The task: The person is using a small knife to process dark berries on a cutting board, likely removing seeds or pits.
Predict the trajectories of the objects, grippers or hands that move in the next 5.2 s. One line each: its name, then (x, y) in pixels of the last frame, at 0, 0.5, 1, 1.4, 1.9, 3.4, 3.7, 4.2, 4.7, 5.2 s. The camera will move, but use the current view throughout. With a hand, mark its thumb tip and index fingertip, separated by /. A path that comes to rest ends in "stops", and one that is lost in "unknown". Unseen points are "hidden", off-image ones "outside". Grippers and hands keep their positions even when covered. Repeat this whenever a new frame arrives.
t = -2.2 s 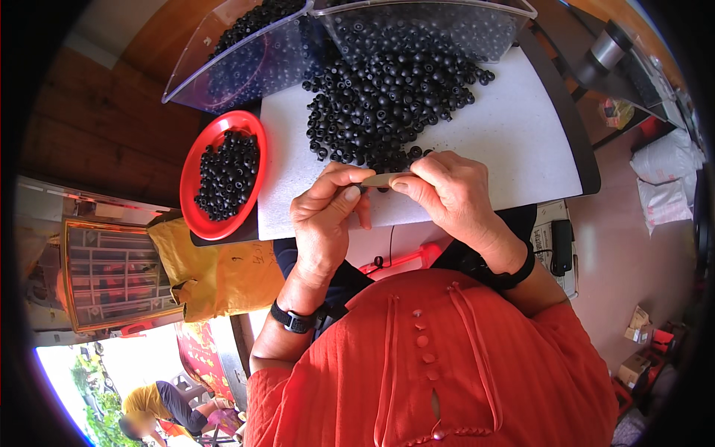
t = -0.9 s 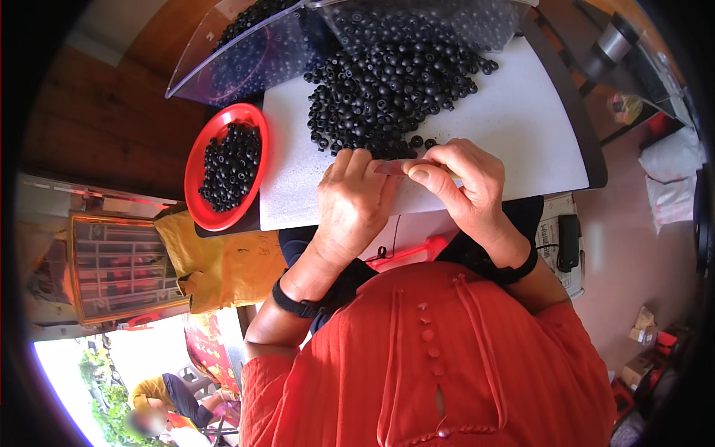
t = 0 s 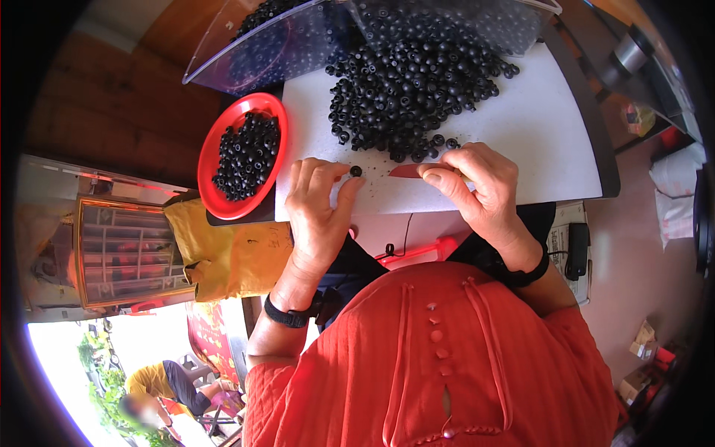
small knife: (420, 171) (420, 174) (416, 164) (418, 163) (417, 163) (433, 159) (437, 157) (460, 141) (451, 147) (450, 151)
dark round berry: (355, 171) (359, 169) (371, 168) (385, 170) (385, 171) (322, 156) hidden hidden hidden hidden
left hand: (349, 179)/(345, 168) (354, 177)/(357, 164) (369, 174)/(377, 160) (378, 173)/(389, 154) (381, 174)/(393, 150) (315, 164)/(322, 143) (243, 166)/(241, 147) (419, 181)/(429, 143) (369, 182)/(382, 162) (338, 189)/(338, 165)
right hand: (423, 171)/(445, 169) (421, 173)/(445, 172) (422, 165)/(440, 167) (423, 161)/(441, 165) (420, 162)/(440, 166) (430, 162)/(450, 163) (439, 157)/(453, 159) (471, 140)/(474, 143) (460, 148)/(467, 151) (456, 152)/(465, 152)

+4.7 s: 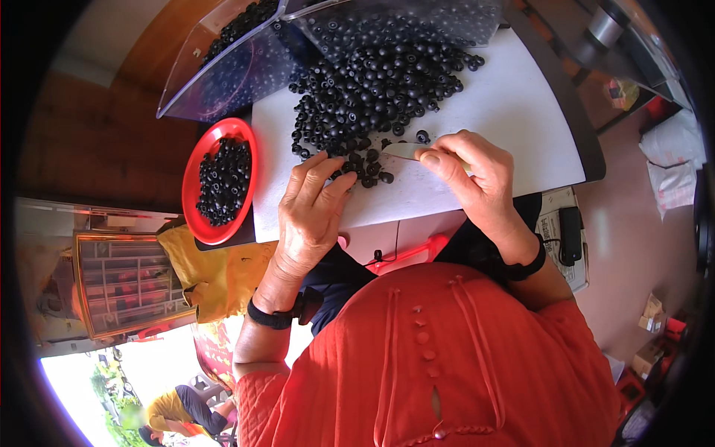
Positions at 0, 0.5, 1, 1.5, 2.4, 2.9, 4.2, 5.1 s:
small knife: (416, 152) (416, 156) (416, 166) (414, 162) (387, 182) (385, 177) (386, 187) (384, 190)
dark round berry: hidden (333, 190) (327, 194) (332, 191) (351, 188) (354, 188) hidden hidden
left hand: (341, 195)/(351, 174) (313, 204)/(308, 182) (324, 203)/(320, 188) (325, 200)/(330, 183) (352, 195)/(357, 177) (352, 192)/(359, 168) (209, 193)/(208, 177) (317, 189)/(309, 181)
right hand: (423, 151)/(434, 153) (421, 156)/(432, 154) (421, 158)/(434, 156) (420, 160)/(432, 157) (390, 183)/(406, 181) (389, 176)/(407, 179) (390, 185)/(406, 180) (388, 188)/(407, 182)

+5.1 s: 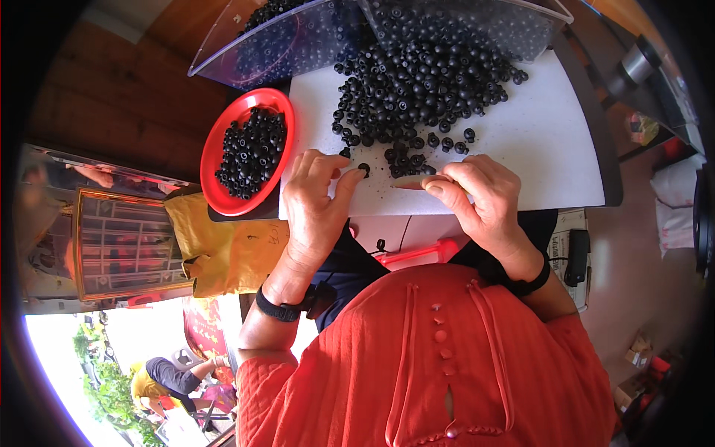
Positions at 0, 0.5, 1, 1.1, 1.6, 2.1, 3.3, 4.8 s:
small knife: (423, 183) (421, 183) (421, 184) (420, 184) (432, 197) (460, 210) (422, 168) (432, 177)
dark round berry: (363, 170) (368, 165) (369, 169) (370, 170) (371, 174) hidden (389, 173) hidden
left hand: (351, 173)/(345, 164) (358, 173)/(361, 167) (355, 170)/(355, 166) (355, 173)/(356, 168) (363, 180)/(367, 168) (363, 175)/(365, 162) (384, 177)/(393, 155) (248, 162)/(246, 144)
right hand: (428, 182)/(447, 178) (428, 183)/(447, 179) (425, 185)/(446, 180) (425, 185)/(446, 181) (452, 203)/(439, 189) (488, 212)/(467, 197) (425, 169)/(444, 173) (432, 178)/(447, 177)

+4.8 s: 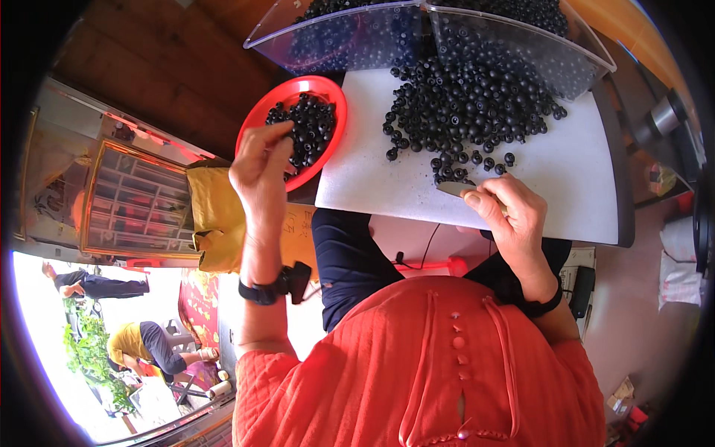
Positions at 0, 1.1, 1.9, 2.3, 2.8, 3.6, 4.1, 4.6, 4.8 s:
small knife: (468, 191) (460, 194) (458, 195) (461, 186) (460, 182) (455, 186) (474, 185) (491, 191) (476, 189)
dark round berry: (392, 154) hidden hidden (407, 172) (427, 181) (427, 183) hidden hidden hidden
left hand: (292, 143)/(294, 126) (387, 162)/(381, 157) (384, 163)/(384, 158) (403, 174)/(413, 162) (423, 184)/(437, 166) (424, 179)/(441, 167) (285, 133)/(292, 111) (427, 189)/(431, 176) (415, 190)/(424, 179)
right hand: (468, 192)/(482, 194) (463, 194)/(477, 197) (461, 196)/(478, 197) (462, 190)/(477, 192) (461, 184)/(474, 191) (459, 187)/(475, 190) (481, 186)/(487, 188) (499, 193)/(500, 189) (482, 192)/(489, 189)

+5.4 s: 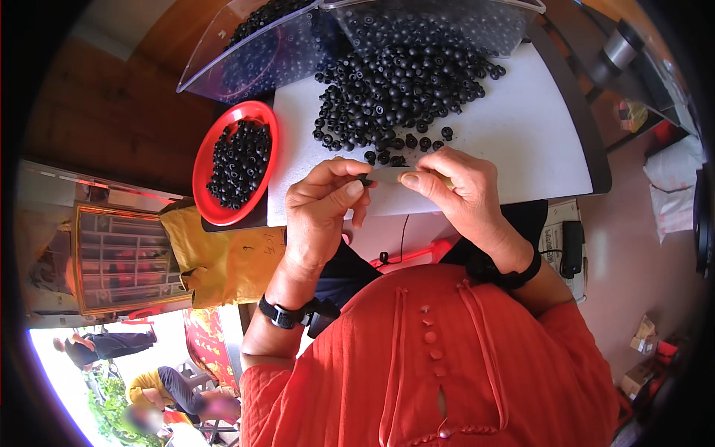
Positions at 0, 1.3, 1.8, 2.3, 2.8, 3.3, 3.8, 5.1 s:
small knife: (400, 175) (400, 171) (399, 171) (398, 172) (396, 175) (424, 166) (437, 164) (404, 165)
left hand: (357, 181)/(365, 166) (367, 180)/(380, 158) (364, 177)/(376, 155) (360, 177)/(372, 154) (360, 178)/(373, 157) (239, 165)/(243, 145) (361, 166)/(357, 155) (358, 173)/(366, 157)
right hand: (405, 178)/(420, 175) (405, 174)/(421, 173) (406, 172)/(423, 172) (406, 173)/(422, 173) (403, 176)/(419, 174) (428, 167)/(435, 164) (447, 168)/(448, 163) (410, 166)/(423, 171)

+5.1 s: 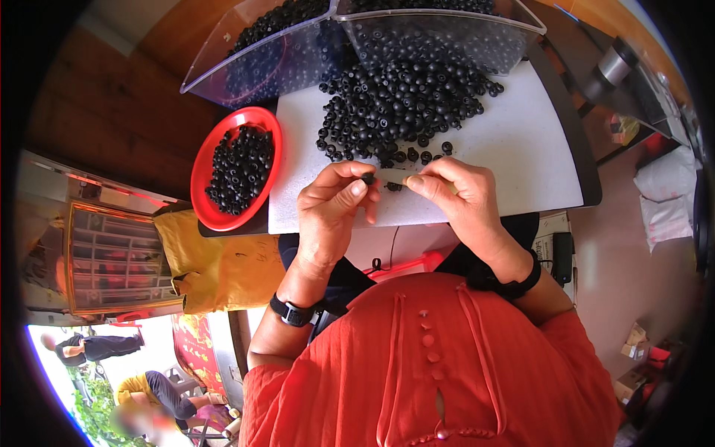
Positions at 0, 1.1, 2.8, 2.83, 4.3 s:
left hand: (362, 183)/(370, 168) (366, 185)/(378, 163) (366, 184)/(377, 167) (368, 184)/(379, 167) (373, 195)/(370, 179)
right hand: (412, 178)/(424, 183) (408, 180)/(424, 185) (405, 186)/(422, 188) (406, 187)/(423, 189) (425, 186)/(433, 180)

